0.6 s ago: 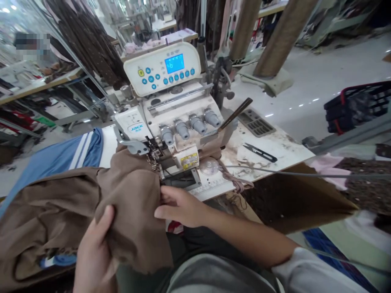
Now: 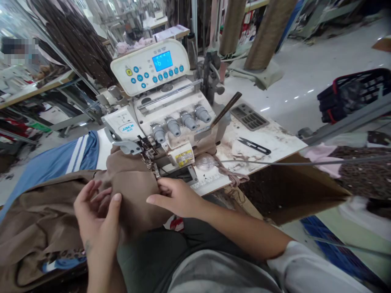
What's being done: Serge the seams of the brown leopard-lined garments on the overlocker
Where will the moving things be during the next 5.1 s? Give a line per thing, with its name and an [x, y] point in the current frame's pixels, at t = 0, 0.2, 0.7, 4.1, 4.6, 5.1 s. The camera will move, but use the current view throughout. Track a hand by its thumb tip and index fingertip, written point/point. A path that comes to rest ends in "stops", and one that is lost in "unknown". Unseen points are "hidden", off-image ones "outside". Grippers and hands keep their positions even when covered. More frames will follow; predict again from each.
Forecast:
brown leopard-lined garment: [86, 216] [87, 217] hidden outside hidden hidden
left hand: [121, 194]/[91, 181] [123, 193]/[102, 181] unknown
right hand: [146, 200]/[157, 201] [156, 196]/[172, 206] [174, 187]/[173, 180] unknown

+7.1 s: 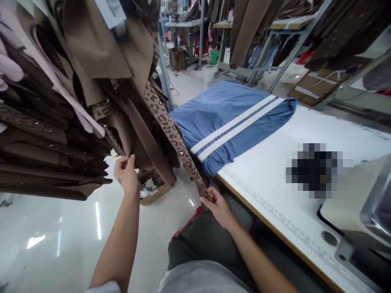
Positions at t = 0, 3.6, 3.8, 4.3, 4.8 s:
brown leopard-lined garment: [153, 130] [284, 210] [313, 237] [320, 237] outside
right hand: [200, 196]/[205, 199] outside/[311, 277] outside/[311, 238] outside/[337, 258] outside

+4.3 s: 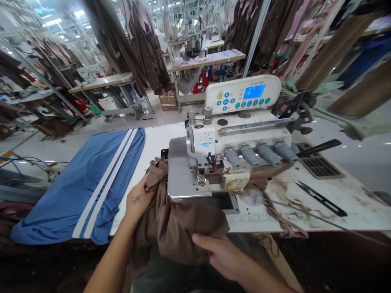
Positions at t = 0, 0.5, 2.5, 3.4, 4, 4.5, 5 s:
brown leopard-lined garment: [174, 224] [167, 201] [158, 227] [163, 223] [159, 223] [159, 222] [158, 217]
left hand: [152, 186]/[151, 175] [107, 168]/[86, 148] [117, 242]/[108, 255] [152, 268]/[163, 265] [166, 289]/[173, 290] [162, 288]/[169, 286] [160, 279]/[169, 276]
right hand: [197, 240]/[184, 229] [212, 223]/[205, 205] [183, 244]/[171, 232] [192, 266]/[189, 267] [178, 289]/[187, 282] [198, 275]/[204, 268] outside/[176, 258]

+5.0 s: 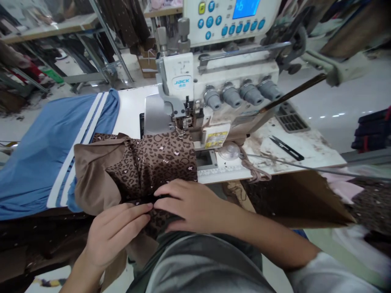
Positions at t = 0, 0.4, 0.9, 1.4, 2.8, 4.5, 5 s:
brown leopard-lined garment: [134, 175] [140, 174] [148, 172] [148, 167] [155, 137] [123, 166] [127, 166]
left hand: [138, 223]/[148, 220] [139, 175]/[136, 178] [166, 141]/[170, 142] [167, 142]/[175, 137] [177, 168]/[187, 146] [114, 197]/[107, 189] unknown
right hand: [165, 231]/[155, 206] [173, 222]/[177, 220] [178, 207]/[188, 208] [190, 203]/[187, 207] [195, 150]/[189, 158] [178, 194]/[191, 204] [182, 181]/[195, 194]

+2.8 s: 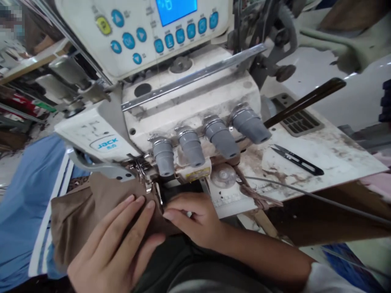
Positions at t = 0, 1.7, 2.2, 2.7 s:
brown leopard-lined garment: [104, 212] [91, 233] [75, 258] [87, 232]
left hand: [149, 234]/[150, 212] [88, 271]/[89, 248] unknown
right hand: [164, 214]/[161, 220] [150, 284]/[178, 275] [155, 259]/[179, 265] [161, 283]/[177, 274]

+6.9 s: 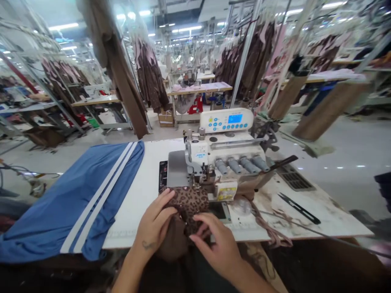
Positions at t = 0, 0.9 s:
brown leopard-lined garment: [183, 220] [185, 233]
left hand: [167, 217]/[178, 212] [187, 197]/[192, 196]
right hand: [193, 234]/[192, 220] [198, 235]/[210, 249]

